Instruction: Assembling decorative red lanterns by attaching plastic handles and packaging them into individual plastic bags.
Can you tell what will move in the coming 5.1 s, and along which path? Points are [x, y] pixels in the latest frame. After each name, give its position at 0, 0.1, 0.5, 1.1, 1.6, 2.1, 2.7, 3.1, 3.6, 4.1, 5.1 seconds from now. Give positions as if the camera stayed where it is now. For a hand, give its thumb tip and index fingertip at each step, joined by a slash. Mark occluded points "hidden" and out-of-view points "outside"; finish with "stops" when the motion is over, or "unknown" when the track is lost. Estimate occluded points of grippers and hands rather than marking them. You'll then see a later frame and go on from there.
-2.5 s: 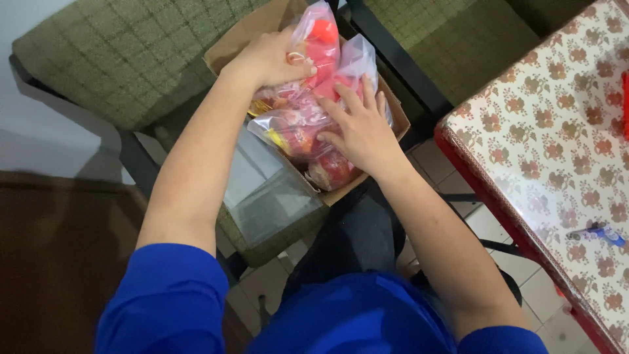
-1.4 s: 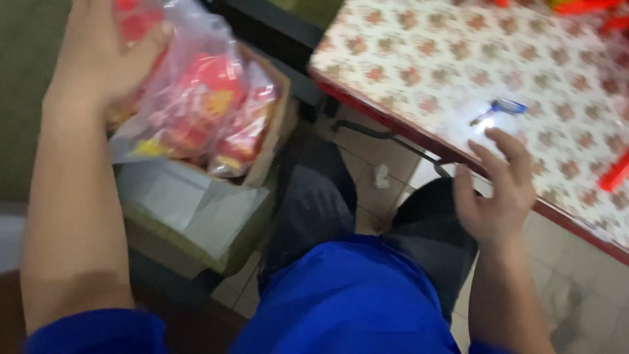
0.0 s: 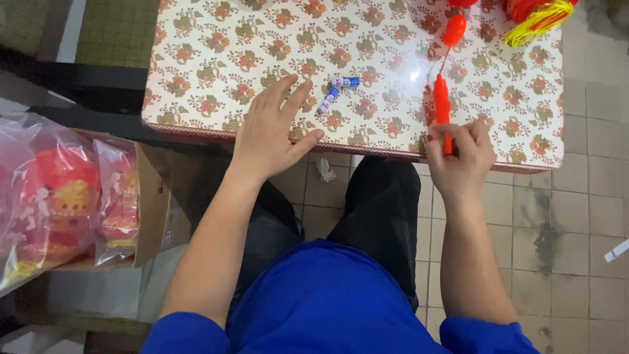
red lantern with heart-shaped connector: [462, 2] outside outside [451, 26] [421, 20] [339, 20] [333, 18] [283, 34] [193, 37] [155, 49] [190, 56]
red plastic lantern handle: [442, 110] [436, 112] [401, 132] [373, 102] [326, 72] [269, 104] [288, 126] [295, 126] [304, 123] [310, 116] [316, 105]
blue and white battery: [346, 82] [346, 82] [346, 82] [343, 86] hidden hidden [420, 126] stops
blue and white battery: [328, 100] [328, 100] [328, 100] [329, 92] hidden hidden [365, 83] stops
left hand: [323, 131]/[309, 82] [322, 133]/[310, 84] [319, 136]/[309, 85] [366, 137]/[360, 99] [374, 130]/[377, 97] [299, 120]/[309, 102] [246, 78]/[284, 60] [202, 91]/[232, 73] [237, 138]/[237, 107] [272, 126]/[262, 97] [292, 102]/[286, 85]
right hand: [442, 133]/[438, 127] [438, 136]/[432, 131] [411, 154]/[404, 150] [390, 123]/[381, 123] [349, 96]/[338, 90] [301, 120]/[287, 116] [319, 137]/[312, 134] [323, 133]/[314, 132] [336, 123]/[326, 124] [341, 117]/[334, 116] [341, 113]/[331, 101]

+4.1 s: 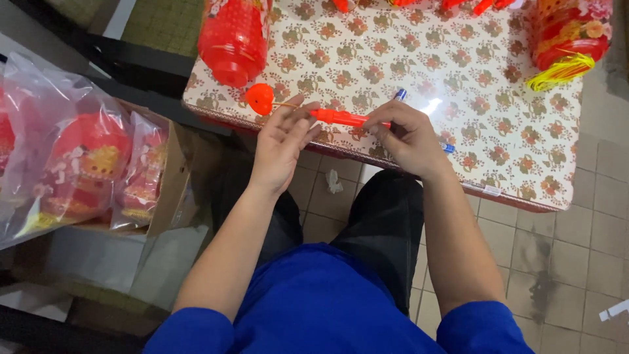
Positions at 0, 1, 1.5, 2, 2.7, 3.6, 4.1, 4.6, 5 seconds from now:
red lantern with heart-shaped connector: [236, 34] [257, 42] stops
red plastic lantern handle: [347, 119] [354, 110] [354, 153] [357, 155] [355, 153] [372, 153] [426, 150] [443, 147] [366, 185]
blue and white battery: [446, 148] [446, 148] [446, 148] [446, 148] [446, 148] [446, 148] [446, 148] [390, 163] [343, 176]
left hand: [306, 124]/[301, 97] [329, 105]/[326, 89] [335, 131]/[348, 124] [339, 132]/[348, 125] [333, 133]/[345, 126] [345, 133]/[347, 127] [344, 130]/[333, 142] [333, 147]/[336, 142] [353, 179]/[354, 164]
right hand: [371, 127]/[365, 125] [373, 122]/[366, 111] [367, 148]/[371, 181] [375, 159]/[361, 174] [378, 158]/[363, 157] [372, 159]/[383, 147] [420, 158]/[428, 149] [434, 151]/[441, 142] [345, 183]/[344, 175]

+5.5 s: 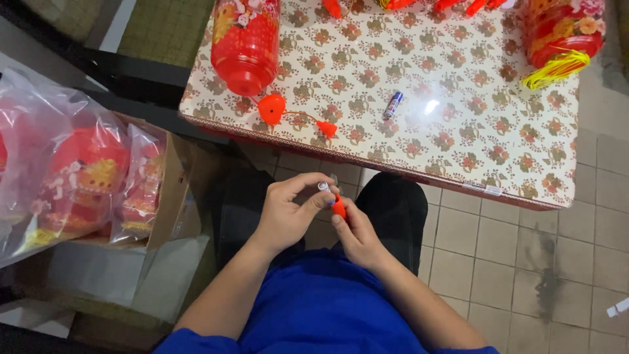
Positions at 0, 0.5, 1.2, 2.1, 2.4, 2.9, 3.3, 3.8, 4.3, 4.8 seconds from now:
red plastic lantern handle: [339, 208] [332, 209] [343, 197] [368, 190] [344, 191] [316, 199] [317, 201] [315, 205] [312, 211] [319, 209]
blue and white battery: [393, 105] [393, 105] [393, 105] [316, 151] [286, 169] [292, 181] [301, 192] [269, 166] [271, 176] [305, 195]
left hand: [336, 193]/[335, 181] [328, 192]/[334, 175] [346, 190]/[353, 168] [383, 123]/[396, 122] [277, 158]/[274, 133] [295, 179]/[279, 143] [306, 201]/[286, 151] [261, 172]/[261, 146] [268, 182]/[273, 151] [312, 201]/[312, 181]
right hand: [336, 216]/[325, 213] [325, 213]/[319, 212] [334, 207]/[327, 201] [357, 200]/[352, 188] [336, 200]/[331, 189] [308, 208]/[305, 199] [306, 211]/[305, 200] [306, 213]/[301, 201] [304, 218]/[299, 208] [307, 219]/[305, 208]

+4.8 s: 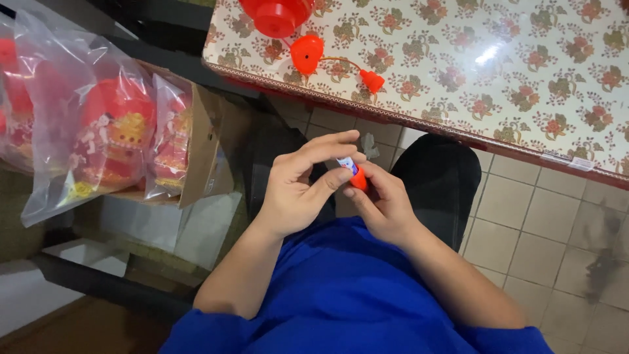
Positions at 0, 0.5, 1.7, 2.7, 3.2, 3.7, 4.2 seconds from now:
red plastic lantern handle: [359, 179] [380, 168] [362, 155] [365, 160] [358, 157] [358, 154] [363, 158]
blue and white battery: [347, 165] [379, 156] hidden hidden hidden hidden hidden
left hand: [354, 173]/[356, 148] [372, 99]/[382, 60] [356, 134]/[321, 97] [349, 136]/[353, 120] [347, 139]/[351, 125] [349, 139]/[354, 127] [350, 134]/[354, 124]
right hand: [345, 189]/[343, 176] [370, 179]/[365, 165] [357, 171]/[360, 153] [357, 175]/[366, 162] [370, 166]/[357, 168] [369, 166]/[359, 177] [362, 175]/[357, 170]

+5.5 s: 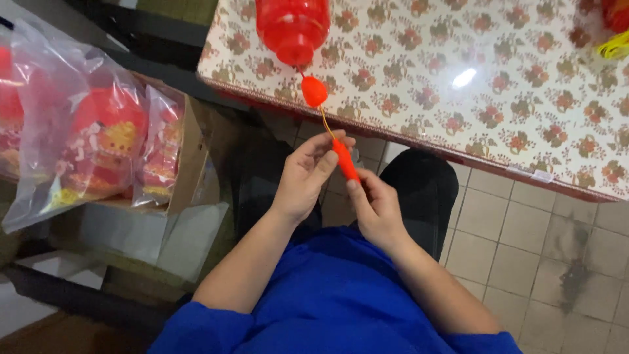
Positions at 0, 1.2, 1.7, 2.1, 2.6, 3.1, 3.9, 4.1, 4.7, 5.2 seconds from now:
red lantern with heart-shaped connector: [293, 27] [308, 30] [300, 31] [301, 33] [300, 37] [298, 40] [295, 39] [296, 45] [303, 42] [298, 43]
red plastic lantern handle: [347, 164] [350, 190] [352, 186] [349, 189] [348, 182] [351, 183] [351, 177] [350, 198] [356, 195] [358, 194]
left hand: [342, 154]/[345, 137] [338, 158]/[355, 144] [340, 161]/[360, 148] [330, 151]/[349, 136] [349, 166]/[354, 156] [349, 164]/[356, 150] [348, 167]/[355, 153] [304, 131]/[333, 114] [319, 116]/[321, 108] [320, 135]/[332, 123]
right hand: [350, 182]/[341, 176] [355, 186]/[334, 187] [352, 182]/[338, 189] [352, 182]/[335, 189] [353, 187]/[338, 182] [356, 181]/[340, 187] [353, 187]/[337, 175] [357, 195]/[333, 193] [364, 191]/[344, 203] [367, 189]/[345, 201]

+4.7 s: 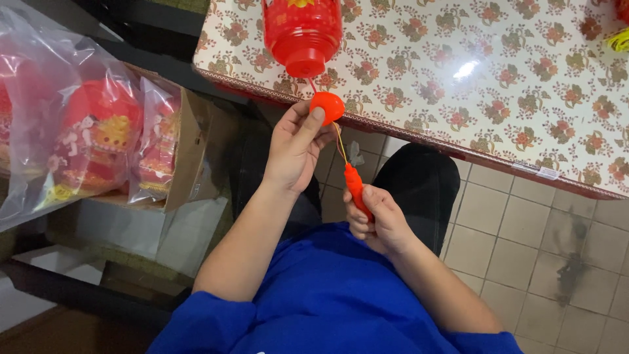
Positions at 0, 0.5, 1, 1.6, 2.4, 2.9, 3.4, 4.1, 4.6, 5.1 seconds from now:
red lantern with heart-shaped connector: [303, 31] [300, 33] [297, 34] outside outside outside outside outside outside outside
red plastic lantern handle: [357, 191] [359, 190] [361, 189] [364, 185] [354, 170] [356, 165] [348, 162] [355, 164] [351, 152] [355, 156]
left hand: [319, 110]/[321, 102] [320, 129]/[332, 117] [317, 129]/[328, 118] [315, 124]/[325, 115] [301, 74]/[298, 54] [333, 146]/[329, 123] [345, 140]/[354, 130] [348, 129]/[355, 120] [348, 131]/[351, 118] [344, 135]/[351, 109]
right hand: [365, 187]/[344, 199] [368, 185]/[345, 197] [367, 186]/[346, 194] [372, 182]/[353, 192] [362, 163]/[343, 180] [360, 159]/[341, 170] [359, 161]/[346, 185] [365, 156]/[342, 174] [356, 165]/[342, 153] [369, 157]/[342, 166]

